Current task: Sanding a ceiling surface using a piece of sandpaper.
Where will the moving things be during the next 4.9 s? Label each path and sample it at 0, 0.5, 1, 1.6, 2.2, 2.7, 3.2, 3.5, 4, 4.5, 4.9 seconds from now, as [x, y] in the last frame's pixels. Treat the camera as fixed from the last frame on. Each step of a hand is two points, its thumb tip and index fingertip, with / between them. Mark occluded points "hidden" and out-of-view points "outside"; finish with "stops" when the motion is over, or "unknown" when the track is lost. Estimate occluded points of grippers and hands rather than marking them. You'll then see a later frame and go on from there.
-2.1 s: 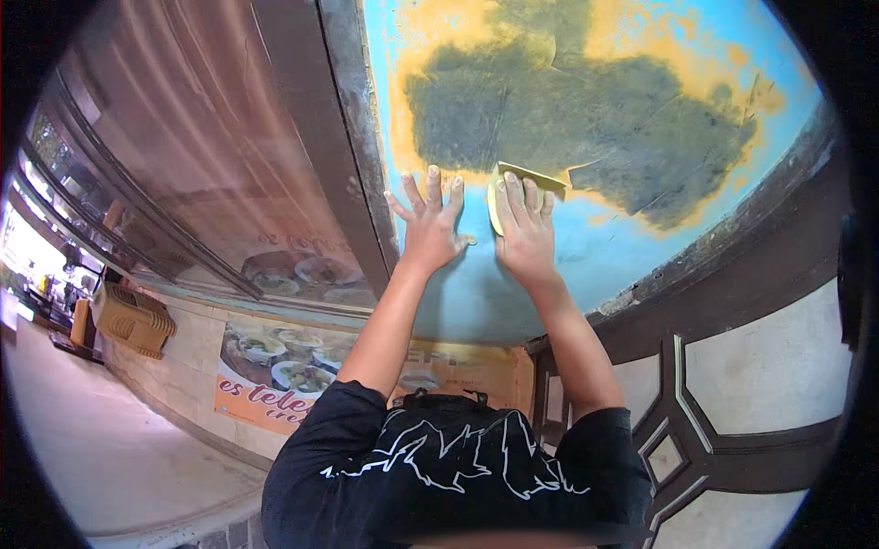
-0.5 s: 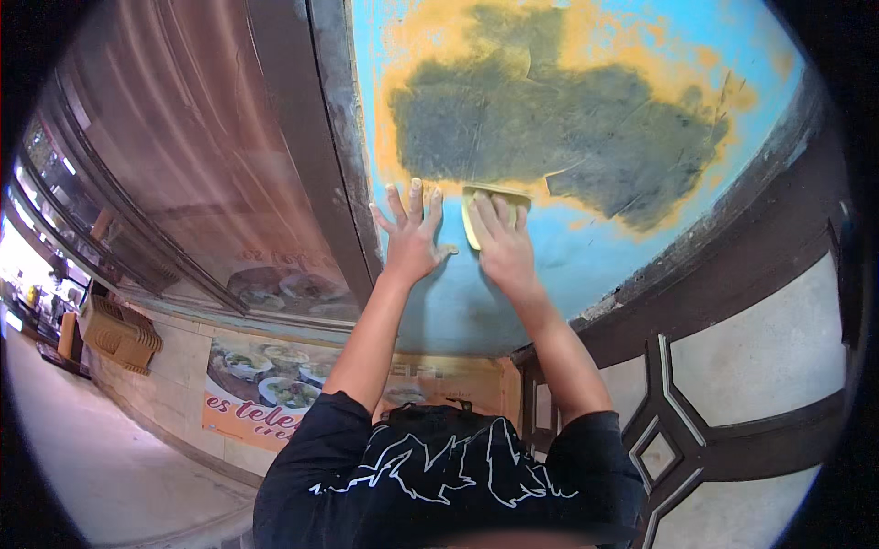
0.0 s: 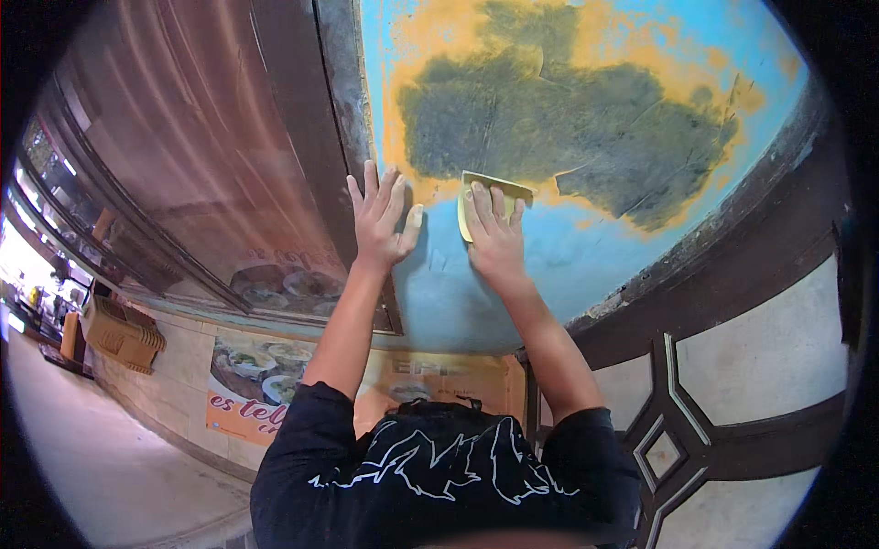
folded yellow sandpaper sheet: [492, 203] [465, 200] [445, 224] [437, 227] [446, 215] [439, 232] [435, 241] [441, 229] [430, 239] stops
left hand: [417, 209]/[406, 180] [399, 189]/[399, 168] [394, 194]/[400, 170] [393, 195]/[393, 172] [387, 196]/[389, 173] [383, 201]/[386, 177] [383, 204]/[386, 180] [386, 203]/[387, 181] [382, 204]/[388, 176] [384, 202]/[385, 178] [389, 204]/[395, 179]
right hand: [479, 231]/[469, 195] [449, 229]/[443, 194] [434, 242]/[428, 213] [432, 244]/[421, 217] [435, 237]/[425, 208] [432, 251]/[420, 220] [432, 260]/[419, 230] [431, 254]/[422, 220] [421, 258]/[411, 228] stops

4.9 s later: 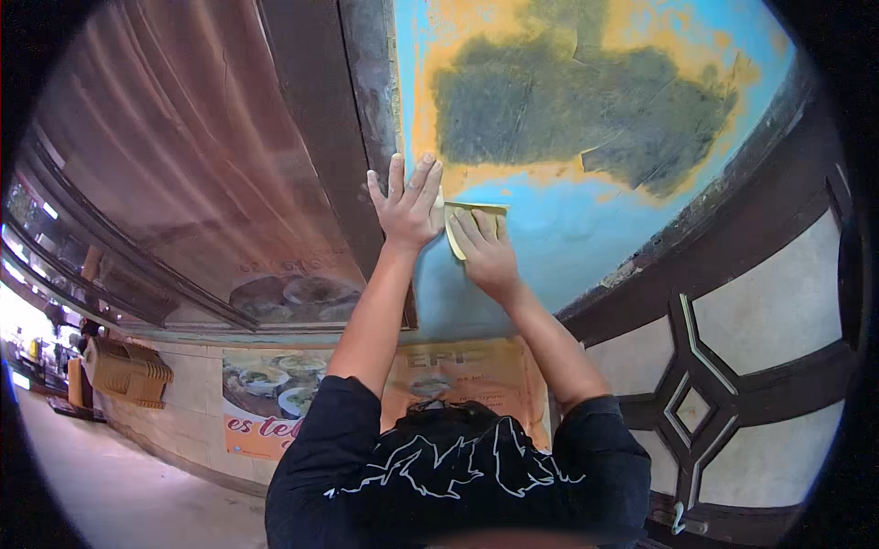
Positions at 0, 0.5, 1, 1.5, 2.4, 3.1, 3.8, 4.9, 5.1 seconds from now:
folded yellow sandpaper sheet: [474, 228] [488, 221] [495, 209] [498, 198] [505, 205] [495, 228] [537, 199] [536, 191] [520, 223]
left hand: [433, 193]/[437, 166] [439, 192]/[440, 163] [438, 193]/[437, 165] [442, 194]/[440, 167] [443, 198]/[441, 168] [452, 193]/[449, 163] [473, 186]/[464, 155] [466, 188]/[458, 159] [465, 192]/[457, 163]
right hand: [470, 249]/[457, 218] [479, 245]/[467, 216] [486, 233]/[474, 197] [485, 227]/[479, 186] [497, 231]/[487, 194] [492, 248]/[480, 216] [530, 224]/[520, 189] [530, 217]/[519, 183] [519, 244]/[506, 216]

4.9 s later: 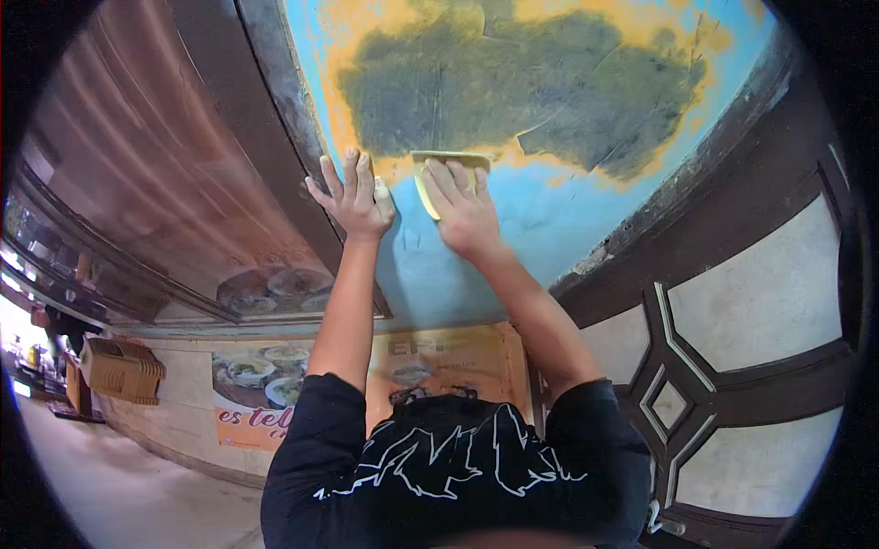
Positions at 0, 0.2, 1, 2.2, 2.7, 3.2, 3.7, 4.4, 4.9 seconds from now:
folded yellow sandpaper sheet: [449, 180] [438, 213] [459, 207] [504, 183] [504, 213] [523, 257] [622, 211] hidden outside
left hand: [375, 182]/[364, 154] [375, 186]/[365, 158] [375, 182]/[364, 155] [387, 178]/[373, 149] [393, 183]/[380, 154] [416, 188]/[385, 146] unknown
right hand: [445, 207]/[428, 173] [439, 235]/[421, 207] [457, 229]/[440, 199] [499, 211]/[488, 173] [501, 240]/[489, 204] [522, 298]/[511, 261] [606, 258]/[605, 209] unknown

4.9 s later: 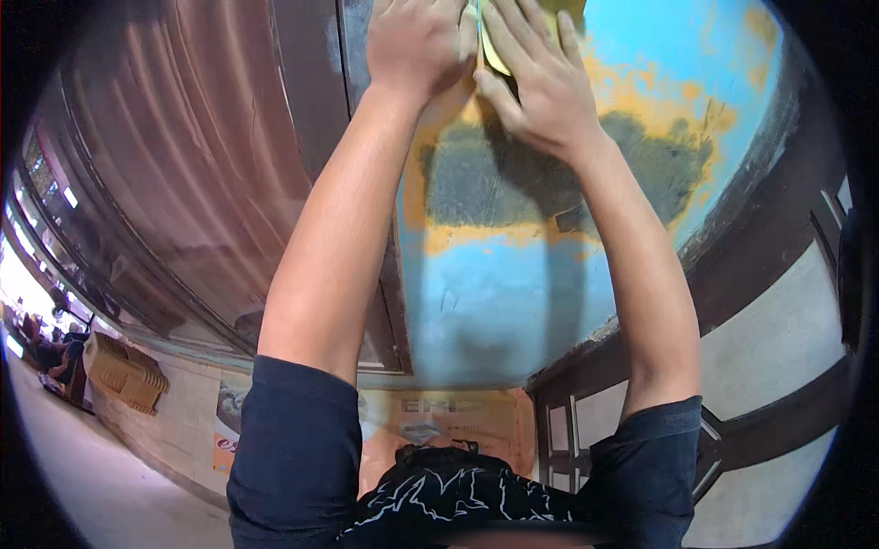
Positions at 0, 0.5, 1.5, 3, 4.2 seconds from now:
folded yellow sandpaper sheet: [529, 25] outside outside [533, 25] [531, 11]
left hand: [466, 3]/outside outside outside [464, 7]/outside [468, 6]/outside
right hand: [498, 61]/[496, 0] [491, 10]/outside [499, 26]/outside [491, 34]/outside [510, 46]/outside

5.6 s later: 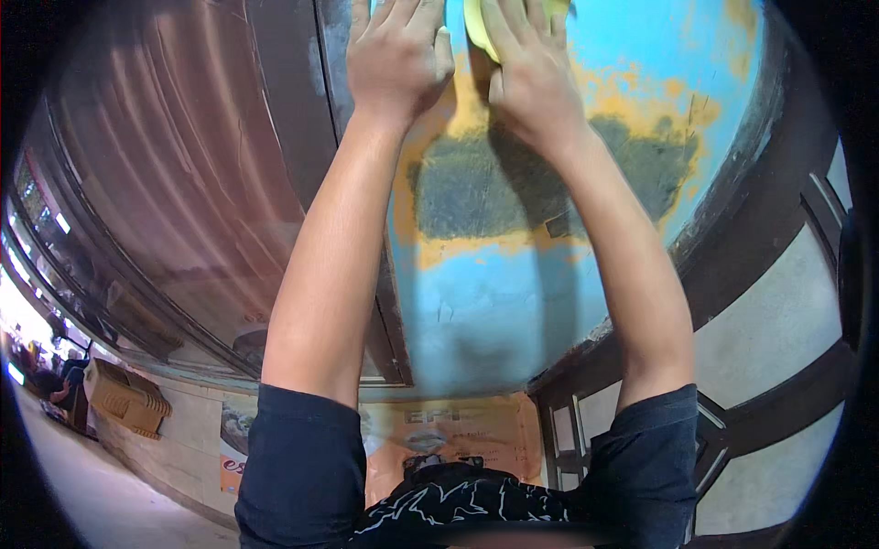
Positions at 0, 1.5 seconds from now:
folded yellow sandpaper sheet: [514, 16] [505, 73]
right hand: [492, 47]/outside [490, 105]/[488, 49]

